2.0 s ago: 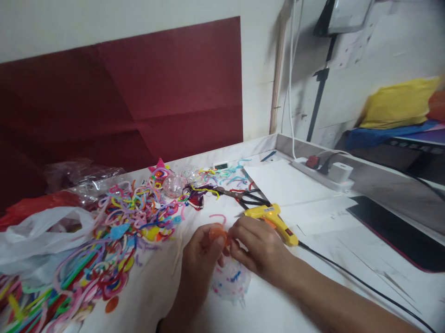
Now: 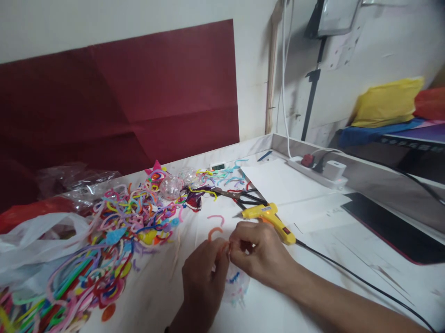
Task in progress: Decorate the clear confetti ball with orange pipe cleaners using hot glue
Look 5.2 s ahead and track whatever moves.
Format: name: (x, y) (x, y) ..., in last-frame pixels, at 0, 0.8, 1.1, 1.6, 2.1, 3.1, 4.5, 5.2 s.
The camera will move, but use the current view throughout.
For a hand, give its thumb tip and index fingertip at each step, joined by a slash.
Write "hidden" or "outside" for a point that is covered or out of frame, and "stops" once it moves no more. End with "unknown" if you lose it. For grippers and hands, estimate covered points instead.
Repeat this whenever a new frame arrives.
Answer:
coiled orange pipe cleaner: (222, 243) (221, 244) (221, 243) (222, 244) (222, 244) (220, 243) (225, 238) (219, 222)
clear confetti ball: (236, 282) (236, 282) (236, 282) (236, 282) (236, 282) (236, 282) (236, 282) (229, 275)
left hand: (223, 247)/(228, 249) (222, 245)/(227, 251) (221, 245)/(225, 248) (222, 246)/(228, 248) (226, 249)/(225, 244) (222, 246)/(225, 246) (215, 234)/(216, 228) (228, 280)/(223, 246)
right hand: (237, 248)/(236, 258) (236, 245)/(232, 252) (234, 247)/(230, 247) (238, 248)/(237, 255) (237, 247)/(234, 253) (238, 244)/(237, 252) (224, 243)/(223, 240) (221, 219)/(222, 220)

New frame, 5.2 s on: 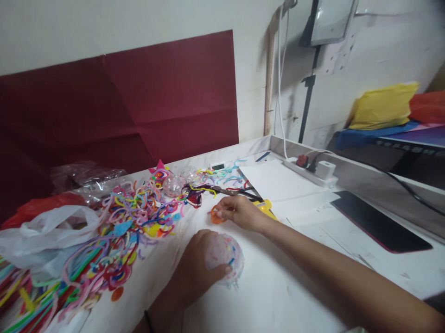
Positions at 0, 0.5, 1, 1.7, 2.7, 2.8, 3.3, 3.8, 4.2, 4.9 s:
yellow hot glue gun: (265, 207) (261, 209) (260, 209) (263, 211) (263, 244) stops
left hand: (224, 265)/(220, 236) (221, 269)/(216, 237) (218, 269)/(215, 236) (219, 269)/(216, 236) (223, 277)/(212, 233) stops
right hand: (219, 212)/(220, 213) (270, 222)/(276, 221) (267, 222)/(273, 219) (266, 226)/(263, 227) (260, 269)/(263, 269) (260, 270)/(262, 270) (257, 266)/(264, 270) (257, 266)/(266, 270) (258, 265)/(268, 271) (257, 261)/(259, 263)

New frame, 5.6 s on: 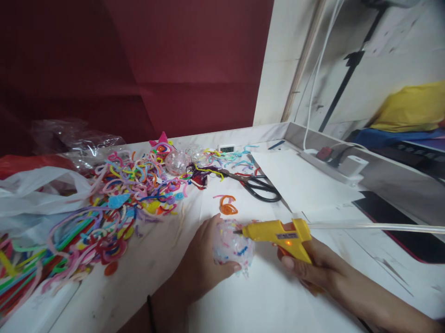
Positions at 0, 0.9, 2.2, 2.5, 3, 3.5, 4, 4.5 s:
yellow hot glue gun: (287, 236) (286, 235) (287, 236) (287, 237) (286, 235) (288, 234) (287, 226) (289, 212)
left hand: (230, 264)/(220, 218) (230, 264)/(221, 218) (230, 263)/(221, 217) (231, 265)/(222, 218) (230, 265)/(221, 218) (232, 265)/(220, 217) (212, 213)/(216, 204) (222, 208)/(225, 209)
right hand: (278, 254)/(278, 261) (276, 256)/(277, 258) (280, 248)/(265, 236) (278, 249)/(264, 238) (278, 246)/(282, 264) (280, 243)/(271, 259) (282, 230)/(282, 258) (280, 216)/(279, 237)

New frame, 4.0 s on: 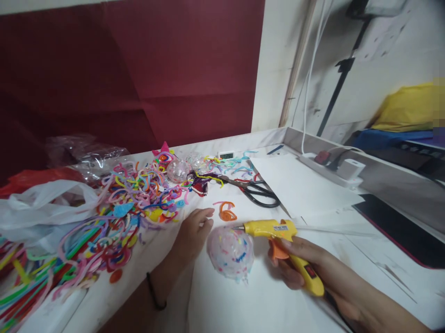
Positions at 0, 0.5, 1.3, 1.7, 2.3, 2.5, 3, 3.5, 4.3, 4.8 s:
yellow hot glue gun: (281, 232) (283, 219) (278, 202) (276, 204) (280, 204) stops
coiled orange pipe cleaner: (227, 213) (226, 211) (223, 221) (224, 225) (222, 226) (225, 227) (233, 233) stops
left hand: (211, 220)/(216, 211) (222, 215)/(225, 216) (218, 222)/(220, 229) (219, 225)/(220, 232) (217, 223)/(216, 234) (219, 226)/(218, 235) (226, 231)/(226, 239) (224, 231)/(223, 237) (223, 232)/(221, 241) (222, 232)/(220, 240)
right hand: (277, 236)/(278, 264) (276, 223)/(276, 243) (270, 207)/(273, 216) (273, 210)/(278, 212) (228, 227)/(229, 227) (229, 219)/(235, 223) (248, 228)/(240, 230) (249, 232)/(241, 235) (246, 234)/(236, 230) (246, 243)/(232, 240)

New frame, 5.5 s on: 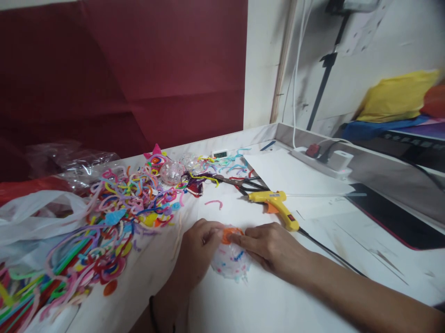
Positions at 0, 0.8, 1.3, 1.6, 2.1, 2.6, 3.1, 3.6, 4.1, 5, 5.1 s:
yellow hot glue gun: (274, 200) (274, 200) (274, 200) (274, 200) (274, 200) (274, 200) (274, 199) (275, 200) (290, 196) (278, 218) (277, 219)
coiled orange pipe cleaner: (229, 235) (229, 234) (230, 235) (229, 235) (232, 235) (233, 234) (242, 238) (243, 238) (238, 237) stops
left hand: (220, 232)/(225, 231) (223, 239)/(231, 230) (222, 240)/(230, 230) (221, 239)/(228, 231) (225, 241)/(234, 235) (224, 242)/(235, 235) (225, 245)/(235, 236) (226, 246)/(234, 236) (225, 248)/(235, 240) stops
right hand: (244, 244)/(228, 241) (245, 236)/(237, 233) (247, 242)/(241, 244) (248, 241)/(240, 243) (250, 241)/(239, 240) (253, 248)/(240, 235) (285, 213)/(285, 209) (279, 208)/(283, 212) (291, 209)/(291, 213) (279, 242)/(273, 246) (278, 243)/(273, 247)

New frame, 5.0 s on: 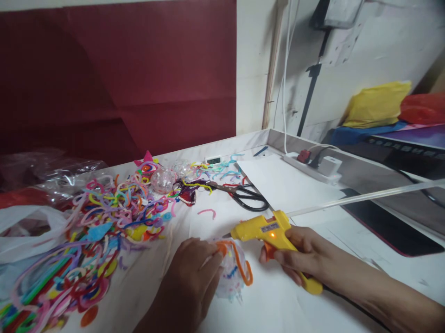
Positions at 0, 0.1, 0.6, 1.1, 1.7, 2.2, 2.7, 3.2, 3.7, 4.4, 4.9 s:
yellow hot glue gun: (272, 231) (271, 232) (267, 233) (268, 234) (273, 236) (277, 242) (278, 246) (277, 253) (278, 255) (274, 262) (276, 260)
left hand: (218, 266)/(228, 256) (218, 267)/(228, 257) (218, 266)/(228, 256) (219, 268)/(229, 256) (218, 267)/(229, 255) (215, 265)/(230, 254) (214, 265)/(229, 256) (213, 266)/(228, 257) (212, 267)/(228, 257) (207, 268)/(228, 257) (207, 268)/(228, 257)
right hand: (273, 258)/(268, 262) (272, 259)/(268, 262) (267, 256)/(270, 266) (268, 256)/(275, 268) (273, 262)/(278, 271) (278, 270)/(283, 278) (277, 271)/(286, 282) (274, 282)/(284, 287) (275, 285)/(284, 287) (276, 286)/(274, 292) (283, 283)/(281, 293)

